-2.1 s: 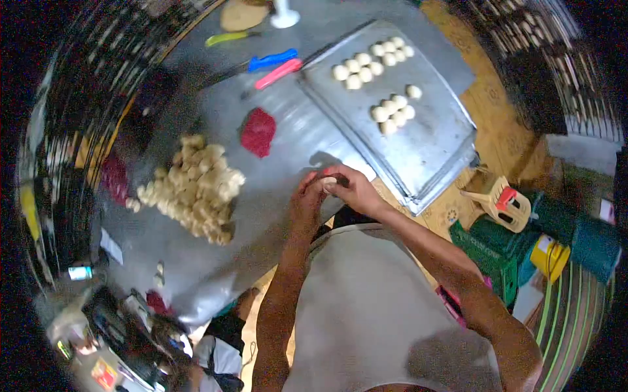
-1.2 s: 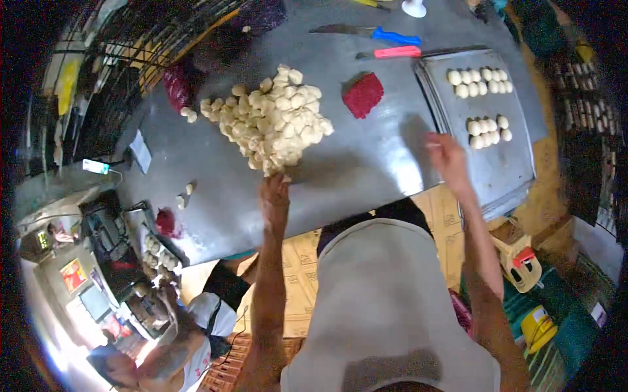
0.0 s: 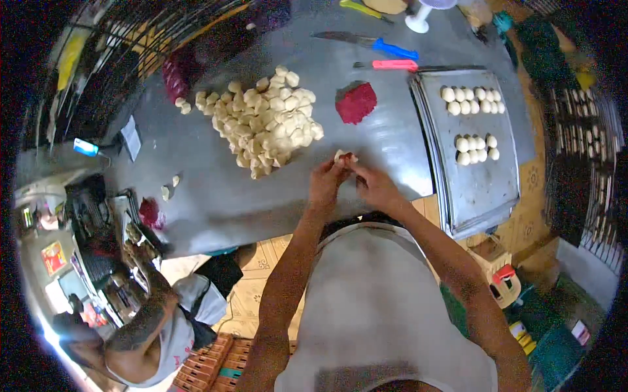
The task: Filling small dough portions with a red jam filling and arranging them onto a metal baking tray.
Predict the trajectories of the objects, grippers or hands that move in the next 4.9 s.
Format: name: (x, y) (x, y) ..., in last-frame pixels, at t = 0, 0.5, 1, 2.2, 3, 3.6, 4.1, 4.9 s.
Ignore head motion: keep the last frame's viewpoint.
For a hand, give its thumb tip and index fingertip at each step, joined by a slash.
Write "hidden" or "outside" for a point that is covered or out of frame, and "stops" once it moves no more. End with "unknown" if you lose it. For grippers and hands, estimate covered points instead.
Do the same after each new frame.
small dough ball: (344, 158) (360, 172) (363, 180) (415, 164) (500, 143) stops
small dough ball: hidden hidden hidden hidden (249, 97) (347, 199) (342, 152) (363, 168)
left hand: (345, 161)/(348, 159) (358, 175)/(361, 169) (363, 179)/(364, 177) (390, 184)/(391, 170) (253, 103)/(250, 94) (349, 205)/(349, 198) (344, 160)/(347, 158) (359, 173)/(362, 167)
right hand: (360, 177)/(351, 162) (363, 173)/(363, 162) (368, 182)/(367, 180) (410, 170)/(411, 165) (450, 145)/(451, 135) (356, 128)/(355, 121) (353, 163)/(346, 151) (362, 172)/(363, 159)

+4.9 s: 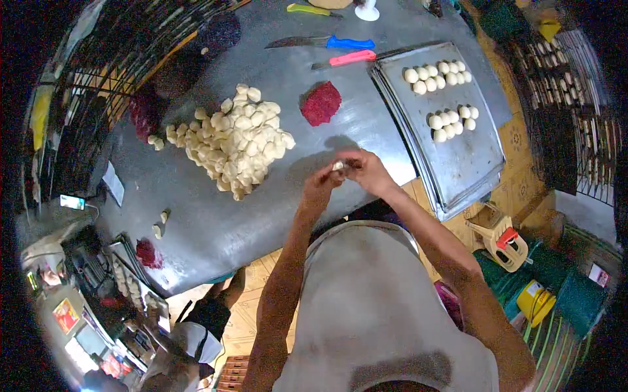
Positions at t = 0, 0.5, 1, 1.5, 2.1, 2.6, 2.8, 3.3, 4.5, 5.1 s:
small dough ball: (339, 168) (354, 175) (355, 176) (374, 167) (470, 123) (477, 122) stops
small dough ball: hidden hidden hidden hidden hidden (254, 95) (286, 111) (345, 187) (350, 154) (362, 169)
left hand: (337, 173)/(340, 167) (352, 180)/(351, 175) (356, 185)/(351, 164) (363, 176)/(364, 166) (329, 149)/(328, 142) (255, 92)/(252, 92) (286, 113)/(279, 109) (347, 190)/(345, 190) (351, 165)/(350, 159) (360, 174)/(357, 172)
right hand: (340, 171)/(338, 159) (356, 176)/(355, 169) (355, 176)/(355, 172) (368, 173)/(370, 161) (468, 123)/(469, 117) (423, 143)/(423, 136) (378, 143)/(375, 133) (336, 115)/(332, 107) (352, 164)/(352, 155) (364, 173)/(359, 165)

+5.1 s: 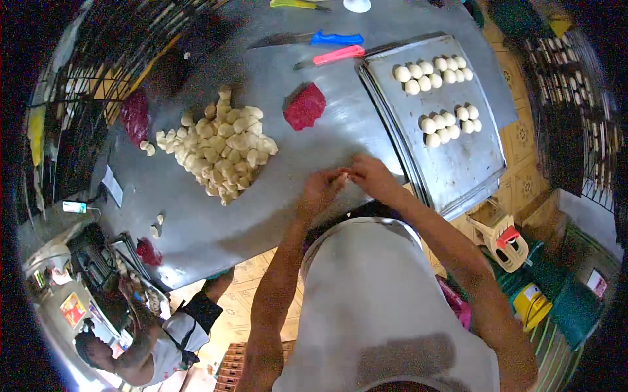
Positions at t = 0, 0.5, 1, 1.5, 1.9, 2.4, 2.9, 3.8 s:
small dough ball: (346, 176) (344, 175) (372, 169) (488, 107) (482, 113) stops
small dough ball: hidden hidden hidden hidden (229, 97) (287, 136) (321, 181) (337, 169)
left hand: (347, 179)/(345, 176) (349, 189)/(342, 165) (358, 168)/(356, 160) (381, 145)/(381, 132) (234, 91)/(232, 91) (286, 138)/(286, 130) (326, 184)/(322, 178) (340, 172)/(343, 166)
right hand: (350, 178)/(346, 169) (348, 177)/(348, 172) (365, 173)/(364, 161) (487, 103)/(490, 100) (482, 121)/(486, 115) (358, 135)/(356, 126) (322, 112)/(321, 104) (344, 175)/(343, 168)

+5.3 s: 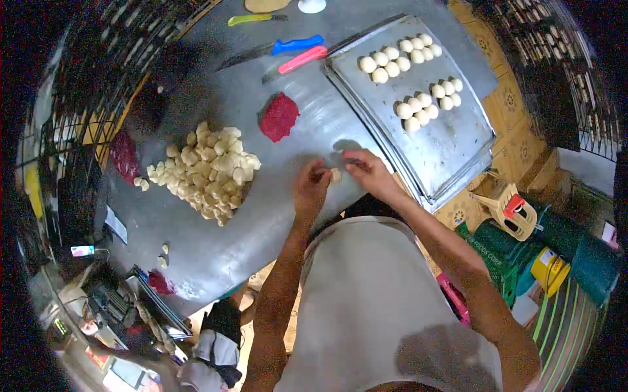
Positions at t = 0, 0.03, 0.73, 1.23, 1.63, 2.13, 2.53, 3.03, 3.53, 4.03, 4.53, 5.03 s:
small dough ball: (335, 175) (338, 172) (453, 94) (462, 96) stops
small dough ball: hidden hidden hidden (200, 153) (251, 174) (305, 200) (290, 169) (307, 176) (326, 178) (334, 182) (331, 180) (422, 154)
left hand: (331, 173)/(323, 158) (332, 173)/(325, 159) (348, 159)/(347, 149) (207, 155)/(204, 153) (256, 176)/(248, 167) (311, 200)/(309, 197) (295, 175)/(300, 171) (315, 178)/(317, 173) (328, 179)/(329, 173) (338, 187)/(334, 173) (326, 179)/(318, 167) (363, 173)/(362, 163)
right hand: (343, 170)/(342, 157) (346, 171)/(345, 158) (454, 93)/(456, 90) (390, 127)/(388, 119) (311, 144)/(304, 136) (285, 137)/(287, 130) (309, 183)/(298, 170) (320, 180)/(313, 168) (330, 178)/(324, 169) (338, 182)/(335, 176) (341, 175)/(340, 161) (422, 161)/(422, 152)

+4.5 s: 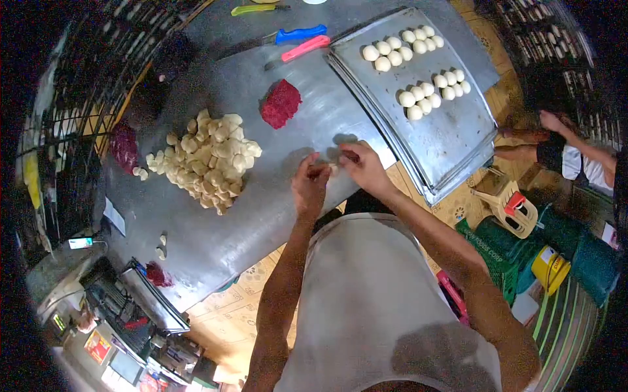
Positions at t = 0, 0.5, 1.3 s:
small dough ball: (332, 169) (423, 143) (428, 146)
left hand: (327, 168)/(319, 156) (364, 162)/(363, 153) (219, 176)/(212, 173)
right hand: (342, 164)/(340, 150) (424, 150)/(423, 142) (320, 147)/(314, 137)

